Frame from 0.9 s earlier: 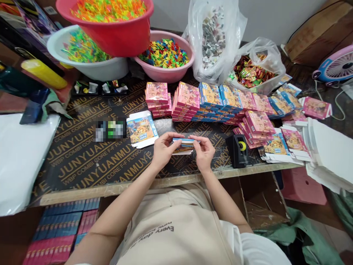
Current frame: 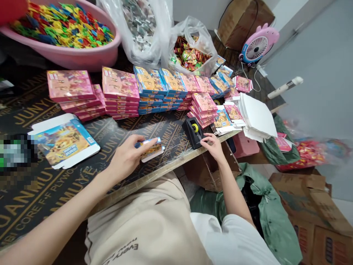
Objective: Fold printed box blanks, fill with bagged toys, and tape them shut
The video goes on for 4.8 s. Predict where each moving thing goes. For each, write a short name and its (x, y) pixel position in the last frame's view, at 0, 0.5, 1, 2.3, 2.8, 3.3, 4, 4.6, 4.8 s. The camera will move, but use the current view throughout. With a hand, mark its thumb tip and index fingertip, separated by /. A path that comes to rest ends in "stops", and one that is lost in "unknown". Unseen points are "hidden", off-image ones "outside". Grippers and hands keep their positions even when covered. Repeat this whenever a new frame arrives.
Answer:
blue printed toy box: (151, 149) (153, 149) (153, 148) hidden (80, 186) (106, 165) (126, 163) (134, 161) (140, 160)
black tray of bagged toys: (15, 152) (15, 152) (15, 152) outside (97, 133) (143, 144) (151, 153) (147, 148) hidden
left hand: (139, 148)/(155, 140) (144, 149)/(157, 142) (148, 150)/(155, 146) unknown
right hand: (200, 142)/(200, 142) (202, 146)/(203, 149) (162, 157)/(154, 151) (6, 170)/outside (99, 148)/(62, 121) (145, 158)/(131, 135) (143, 166)/(138, 138) (154, 136)/(146, 136) (145, 140)/(145, 136)

